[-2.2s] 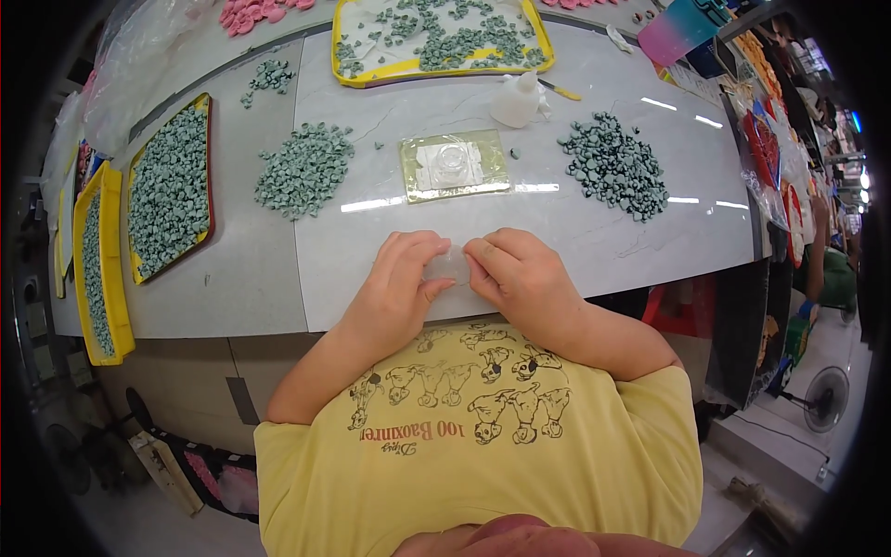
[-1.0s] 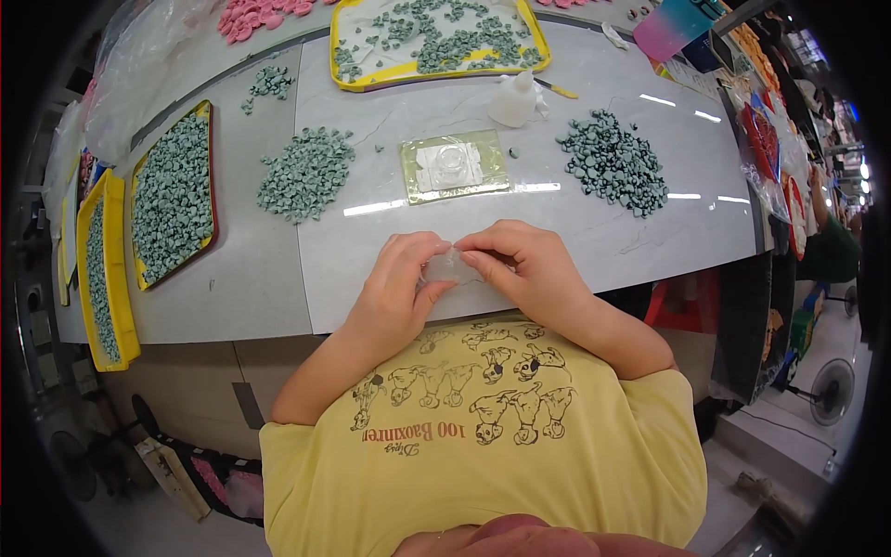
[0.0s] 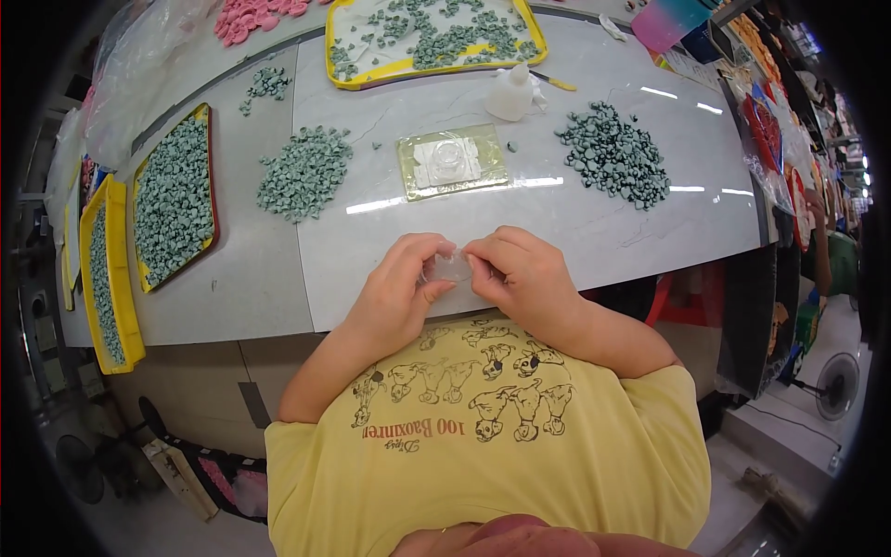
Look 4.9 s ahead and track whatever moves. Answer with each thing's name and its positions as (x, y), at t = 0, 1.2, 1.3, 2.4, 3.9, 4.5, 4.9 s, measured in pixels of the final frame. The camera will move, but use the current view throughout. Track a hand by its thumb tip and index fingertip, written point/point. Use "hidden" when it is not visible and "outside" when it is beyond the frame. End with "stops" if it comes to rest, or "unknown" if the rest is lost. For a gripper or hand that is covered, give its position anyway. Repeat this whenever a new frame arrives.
small clear plastic cup: (445, 266) (434, 249) (435, 250) (443, 248) (424, 241) (440, 258) (381, 258)
left hand: (445, 284)/(450, 246) (440, 271)/(443, 259) (443, 273)/(446, 260) (435, 255)/(452, 255) (394, 241)/(431, 252) (436, 275)/(455, 275) (353, 259)/(388, 271)
right hand: (475, 262)/(471, 252) (475, 253)/(458, 246) (476, 253)/(459, 246) (480, 254)/(468, 239) (455, 260)/(445, 254) (471, 271)/(473, 275) (460, 279)/(459, 275)

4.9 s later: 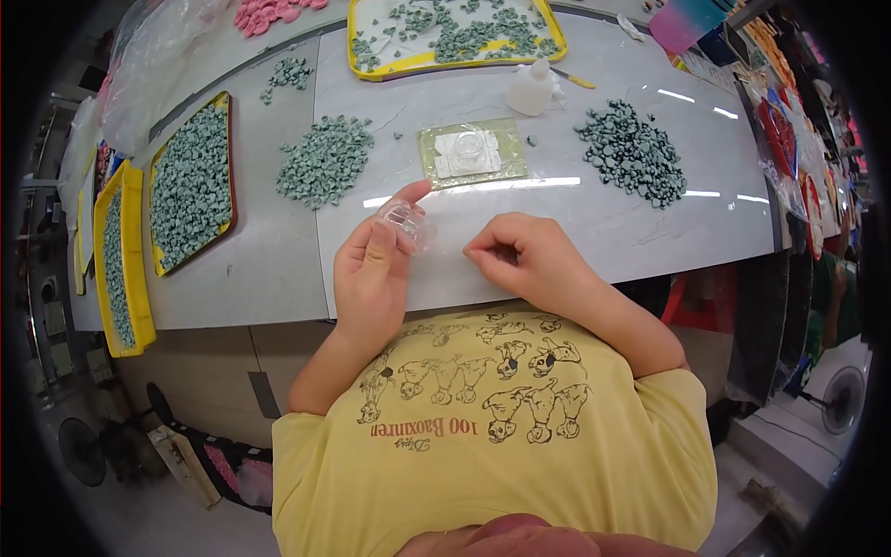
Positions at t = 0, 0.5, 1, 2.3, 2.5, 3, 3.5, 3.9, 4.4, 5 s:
small clear plastic cup: (405, 226) (370, 252) (375, 255) (381, 259) (376, 256) (397, 256) (383, 254) (386, 261) (391, 270) (397, 274)
left hand: (377, 224)/(411, 239) (336, 222)/(380, 230) (345, 222)/(388, 236) (349, 241)/(379, 243) (337, 226)/(382, 240) (354, 236)/(390, 231) (347, 223)/(397, 235) (353, 228)/(398, 238) (363, 231)/(398, 260) (368, 233)/(406, 265)
right hand: (481, 254)/(480, 251) (435, 261)/(432, 250) (404, 251)/(380, 234) (417, 252)/(410, 244) (418, 255)/(412, 244) (424, 256)/(422, 253) (420, 262)/(391, 249) (411, 252)/(402, 239) (420, 252)/(410, 244) (416, 262)/(406, 257)

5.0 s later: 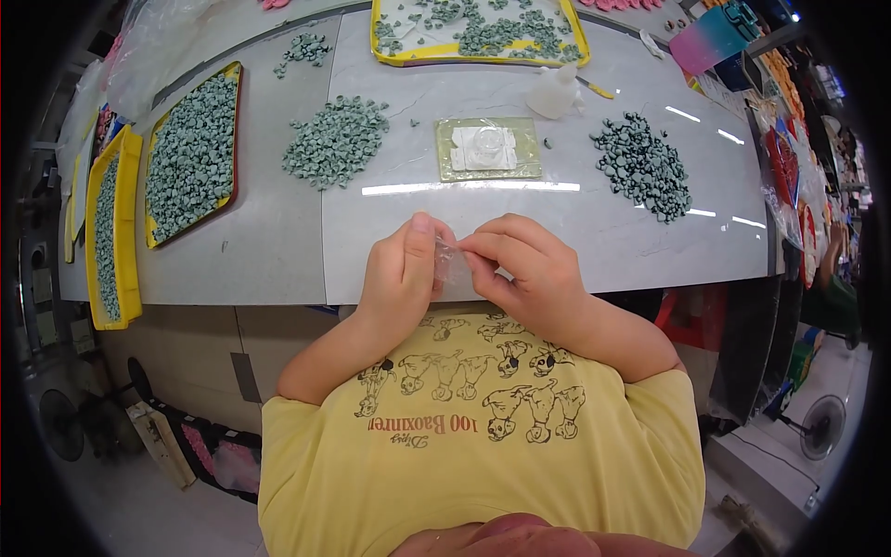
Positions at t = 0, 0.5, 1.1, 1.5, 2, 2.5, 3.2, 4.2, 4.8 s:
small clear plastic cup: (448, 262) (455, 237) (471, 256) (426, 255) (409, 226) (388, 237) (397, 233) (400, 233) (402, 226)
dark blade with yellow handle: (593, 86) (593, 86) (654, 63) (688, 29) (471, 188) (409, 232) (420, 229) (420, 243) (416, 226)
left hand: (420, 214)/(452, 253) (452, 235)/(453, 211) (481, 287)/(472, 229) (435, 286)/(424, 223) (409, 251)/(399, 206) (394, 252)/(376, 222) (401, 249)/(383, 223) (404, 251)/(387, 225) (407, 245)/(395, 210)
right hand: (471, 250)/(464, 244) (521, 205)/(517, 197) (656, 80)/(656, 72) (685, 54)/(685, 47) (502, 204)/(498, 197) (445, 239)/(442, 233) (455, 235)/(453, 236) (450, 243)/(449, 246) (457, 233)/(447, 215)

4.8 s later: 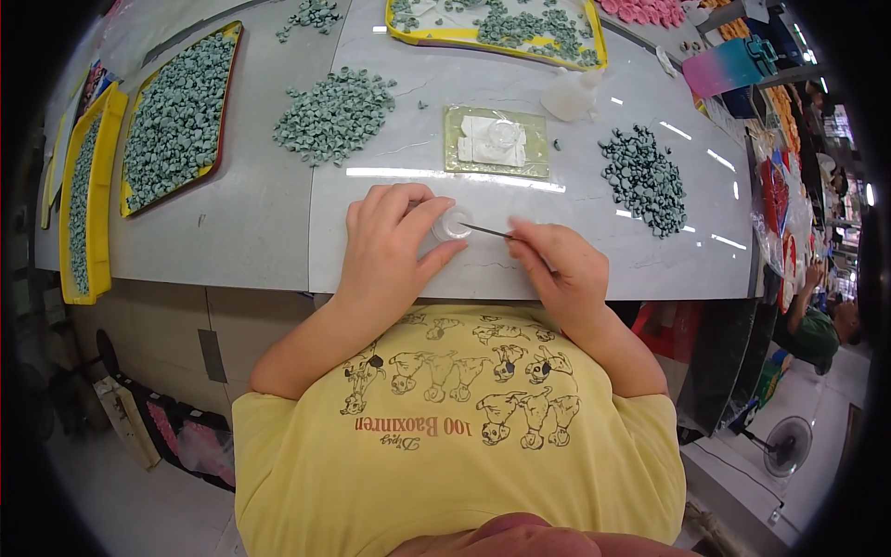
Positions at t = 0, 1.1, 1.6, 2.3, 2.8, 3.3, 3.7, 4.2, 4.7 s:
small clear plastic cup: (451, 224) (455, 227) (457, 230) (463, 235) (464, 234) (460, 236) (463, 242) (459, 242) (468, 243)
dark blade with yellow handle: (500, 234) (493, 243) (491, 236) (479, 252) (489, 237) (485, 246) (485, 252) (494, 258) (492, 257)
left hand: (451, 247)/(447, 206) (455, 247)/(451, 214) (455, 250)/(451, 217) (458, 258)/(458, 218) (459, 258)/(458, 217) (456, 260)/(456, 219) (456, 267)/(455, 227) (456, 265)/(453, 227) (463, 265)/(461, 227)
right hand: (519, 242)/(515, 221) (510, 248)/(514, 251) (501, 251)/(506, 249) (502, 256)/(504, 257) (496, 264)/(501, 264) (498, 271)/(503, 271) (494, 279)/(498, 279) (503, 282)/(508, 283) (502, 277)/(507, 276)

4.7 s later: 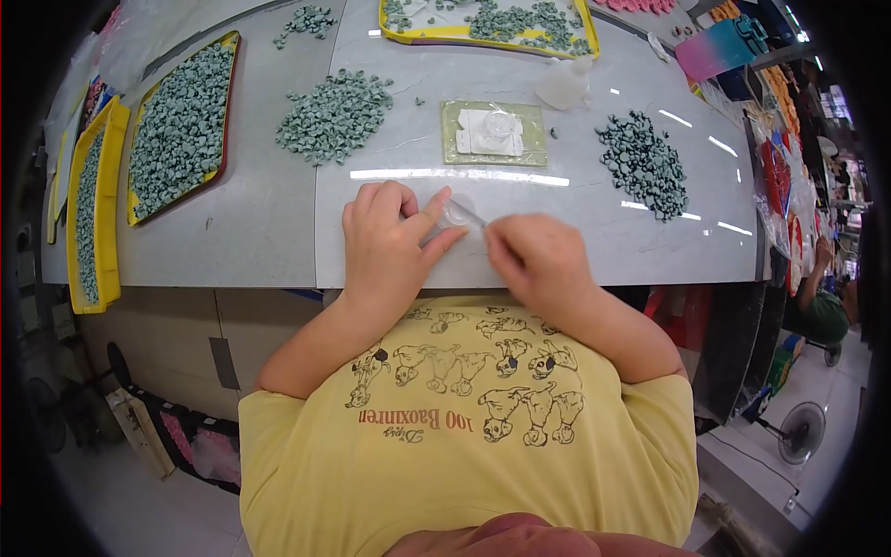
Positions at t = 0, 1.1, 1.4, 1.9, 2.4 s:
small clear plastic cup: (457, 212) (438, 213) (436, 215) (447, 210) (457, 205)
dark blade with yellow handle: (479, 221) (454, 236) (458, 217) (459, 226) (494, 197)
left hand: (454, 234)/(449, 196) (435, 236)/(428, 199) (433, 237)/(426, 199) (443, 233)/(439, 195) (454, 229)/(450, 190)
right hand: (490, 240)/(494, 239) (471, 245)/(477, 245) (469, 240)/(473, 240) (475, 236)/(479, 233) (514, 206)/(511, 208)

